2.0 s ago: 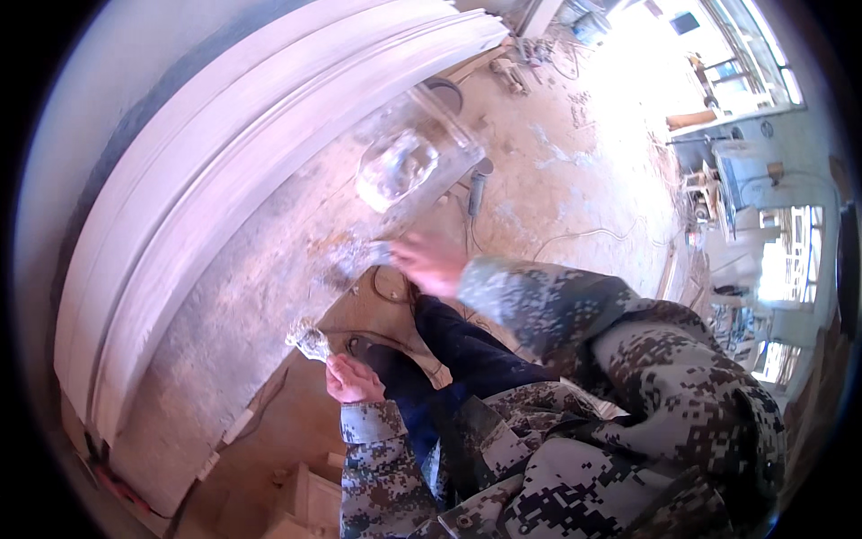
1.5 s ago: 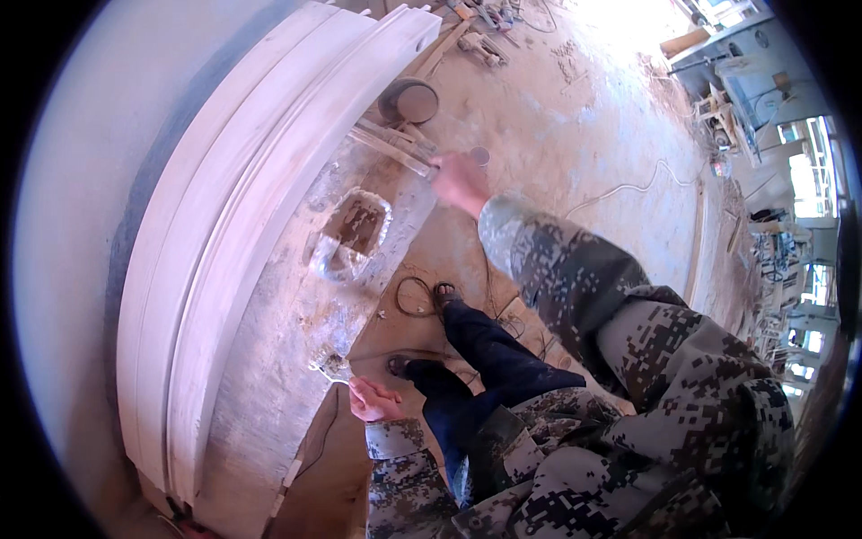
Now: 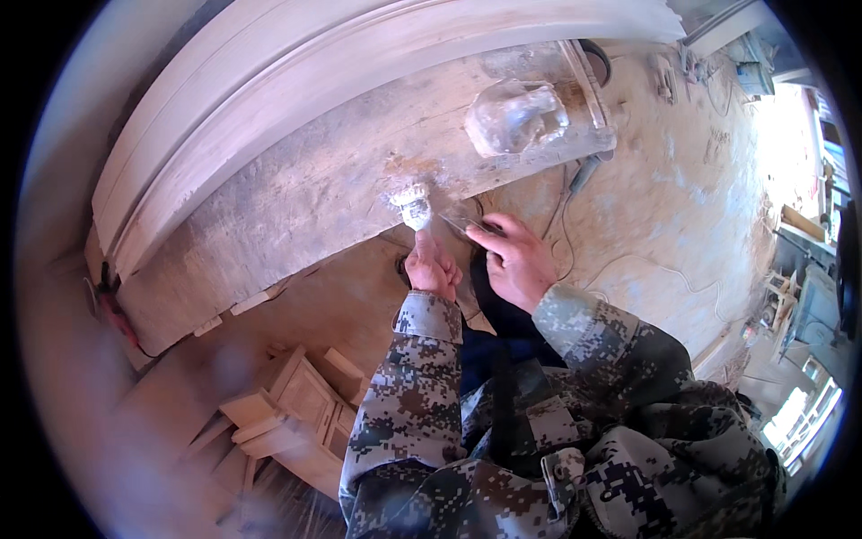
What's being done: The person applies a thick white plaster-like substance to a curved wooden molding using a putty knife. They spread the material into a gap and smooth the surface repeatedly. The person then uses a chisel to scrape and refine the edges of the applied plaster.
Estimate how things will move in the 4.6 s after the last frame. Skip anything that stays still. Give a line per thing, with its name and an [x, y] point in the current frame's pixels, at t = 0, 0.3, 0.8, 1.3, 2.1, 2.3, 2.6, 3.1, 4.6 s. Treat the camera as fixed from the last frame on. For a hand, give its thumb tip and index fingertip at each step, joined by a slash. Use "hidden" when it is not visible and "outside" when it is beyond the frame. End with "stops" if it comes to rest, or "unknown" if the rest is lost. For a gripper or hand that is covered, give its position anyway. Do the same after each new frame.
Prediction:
flat metal scraper blade: [471, 226] [438, 211] [414, 211] [429, 202] [420, 198] [420, 204] [423, 197] [471, 190] [441, 216]
left hand: [416, 230]/[440, 239] [425, 226]/[450, 228] [436, 227]/[444, 212] [424, 216]/[448, 214] [424, 218]/[445, 206] [422, 225]/[445, 216] [426, 225]/[448, 232] [420, 226]/[443, 242] [431, 225]/[452, 228]
right hand: [493, 253]/[471, 231] [458, 247]/[437, 221] [415, 258]/[416, 229] [439, 236]/[431, 217] [421, 232]/[422, 212] [419, 244]/[420, 219] [413, 236]/[417, 212] [483, 222]/[474, 187] [451, 249]/[440, 216]

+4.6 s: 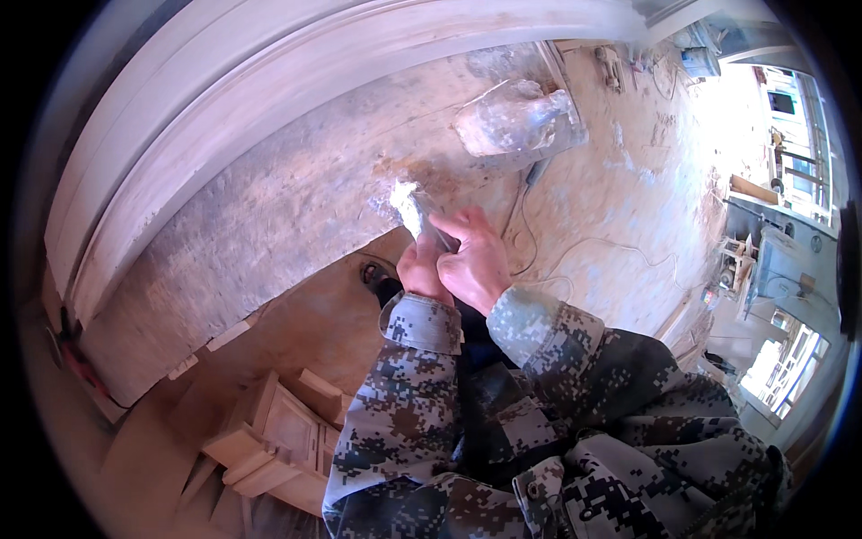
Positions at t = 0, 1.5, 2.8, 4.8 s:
paint-crusted brush: [408, 209] [403, 186] [421, 212] [415, 225]
flat metal scraper blade: [435, 220] hidden [477, 204] [425, 221]
left hand: [420, 230]/[441, 230] [404, 219]/[417, 229] [430, 233]/[441, 250] [426, 245]/[438, 254]
right hand: [449, 253]/[434, 220] [413, 244]/[421, 224] [488, 233]/[477, 200] [442, 256]/[434, 236]

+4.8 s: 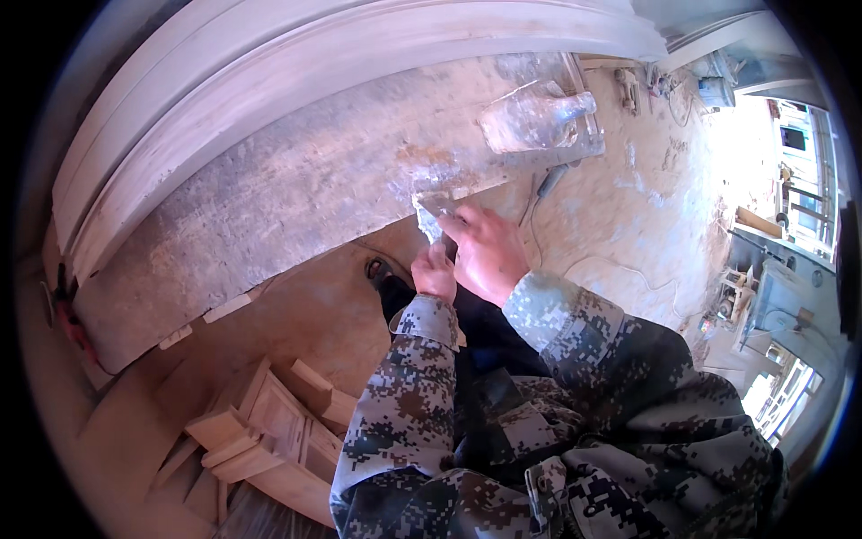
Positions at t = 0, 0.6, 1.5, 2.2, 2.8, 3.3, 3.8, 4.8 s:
paint-crusted brush: [427, 218] [436, 212] [435, 201] [443, 198] [442, 208] [433, 192] [441, 199] [440, 202]
flat metal scraper blade: [442, 210] [438, 207] [449, 196] [466, 186] [446, 188] [442, 187] [462, 194] [457, 199]
left hand: [436, 239]/[447, 250] [453, 242]/[466, 242] [452, 226]/[467, 227] [447, 225]/[454, 235] [449, 231]/[456, 232] [464, 227]/[460, 217] [448, 220]/[467, 241] [449, 224]/[465, 243]
right hand: [455, 246]/[449, 226] [439, 249]/[440, 229] [457, 242]/[451, 216] [489, 213]/[473, 189] [457, 226]/[450, 207] [439, 235]/[435, 201] [484, 232]/[466, 207] [470, 243]/[458, 215]

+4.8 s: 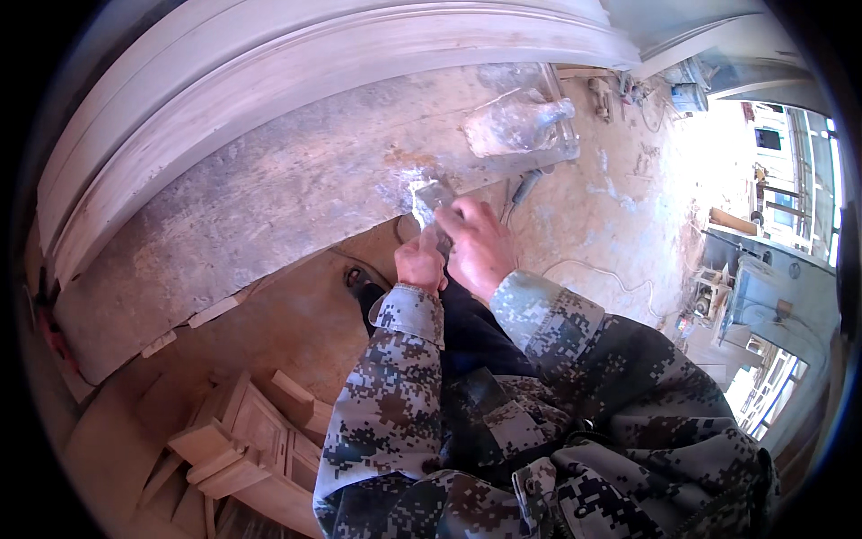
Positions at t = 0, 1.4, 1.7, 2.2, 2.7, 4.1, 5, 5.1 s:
paint-crusted brush: [422, 205] [417, 199] [421, 195] [419, 190] [422, 194] [401, 183] [391, 174] [383, 180]
flat metal scraper blade: [439, 201] [466, 199] [450, 222] [447, 200] [447, 215] [429, 201] [434, 204] [439, 217]
left hand: [430, 226]/[445, 245] [418, 223]/[432, 237] [425, 227]/[439, 237] [422, 215]/[442, 223] [421, 221]/[437, 229] [393, 208]/[416, 219] [389, 201]/[401, 215] [385, 208]/[386, 221]
right hand: [452, 243]/[441, 215] [489, 234]/[472, 202] [469, 268]/[454, 237] [458, 233]/[446, 212] [465, 251]/[449, 229] [449, 241]/[436, 216] [445, 221]/[437, 204] [465, 244]/[444, 214]

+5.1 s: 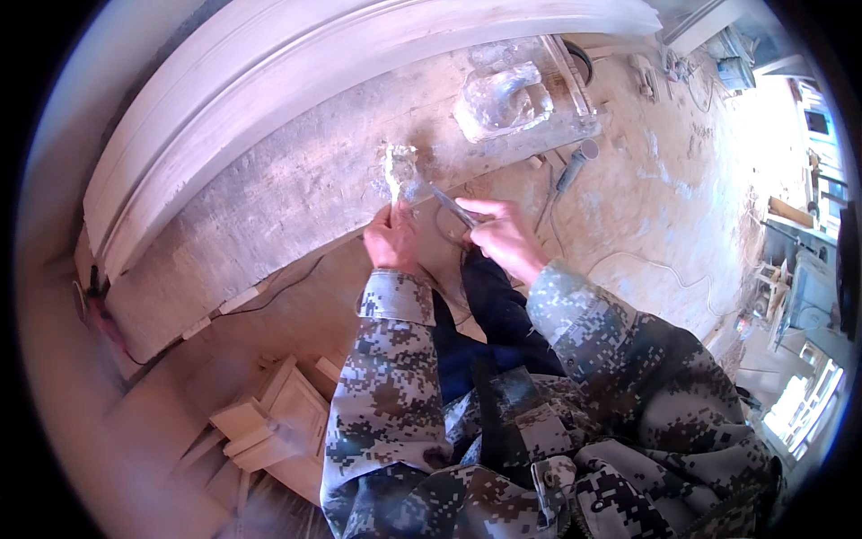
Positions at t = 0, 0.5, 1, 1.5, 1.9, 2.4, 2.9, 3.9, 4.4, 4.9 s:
paint-crusted brush: [399, 172] [382, 171] [367, 180] [359, 170] [358, 176] [368, 168] [387, 166] [388, 165] [388, 160] [389, 157]
flat metal scraper blade: [454, 208] [440, 176] [423, 168] [404, 159] [407, 169] [406, 214] [440, 227] [430, 230] [422, 222] [421, 219]
left hand: [401, 201]/[406, 213] [367, 201]/[359, 190] [370, 200]/[364, 194] [364, 197]/[361, 187] [368, 214]/[378, 208] [389, 212]/[408, 216] [411, 213]/[428, 221] [417, 222]/[432, 223] stops
right hand: [482, 236]/[461, 204] [461, 180]/[450, 163] [438, 160]/[428, 151] [422, 161]/[410, 149] [424, 179]/[411, 164] [430, 266]/[404, 226] [451, 245]/[448, 210] [439, 241]/[445, 217] [428, 231]/[434, 207] [429, 228]/[430, 203]

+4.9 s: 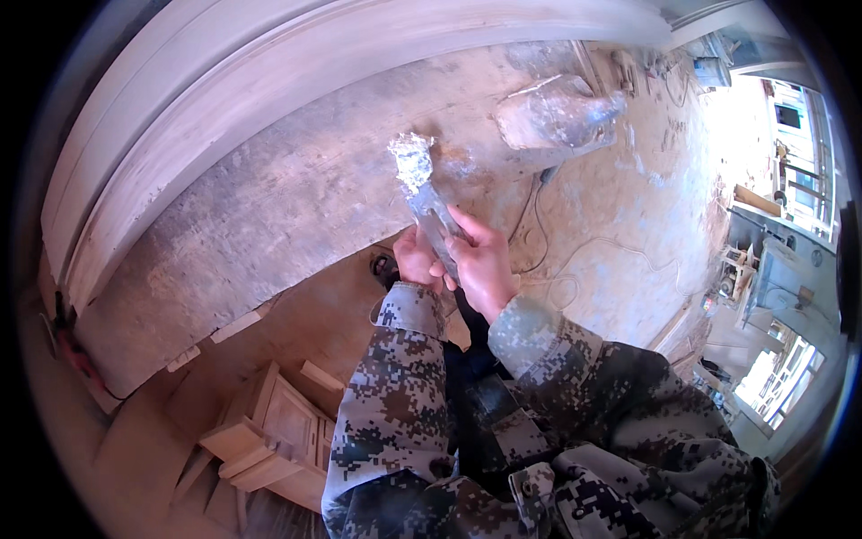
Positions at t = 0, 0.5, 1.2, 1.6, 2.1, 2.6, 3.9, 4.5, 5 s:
paint-crusted brush: [412, 163] [402, 163] [409, 168] [392, 159] stops
flat metal scraper blade: [436, 226] [431, 198] [476, 222] [517, 241] [598, 211] [607, 172] [574, 154] [600, 164] [561, 151]
cut-open plastic bottle: [555, 115] [555, 115] [555, 115] [555, 115] [555, 115] [511, 117] [486, 146] [508, 103] [513, 142]
left hand: [427, 222]/[442, 226] [424, 220]/[437, 235] [394, 220]/[413, 230] [320, 231]/[301, 229] [587, 141]/[558, 59] [507, 95]/[488, 99] [460, 129]/[392, 150] [539, 135]/[510, 85] [565, 199]/[560, 193]
right hand: [447, 236]/[443, 208] [457, 205]/[439, 185] [494, 237]/[485, 207] [530, 253]/[521, 227] [608, 231]/[601, 204] [618, 197]/[606, 170] [588, 197]/[577, 162] [617, 206]/[606, 168] [585, 189]/[569, 163]

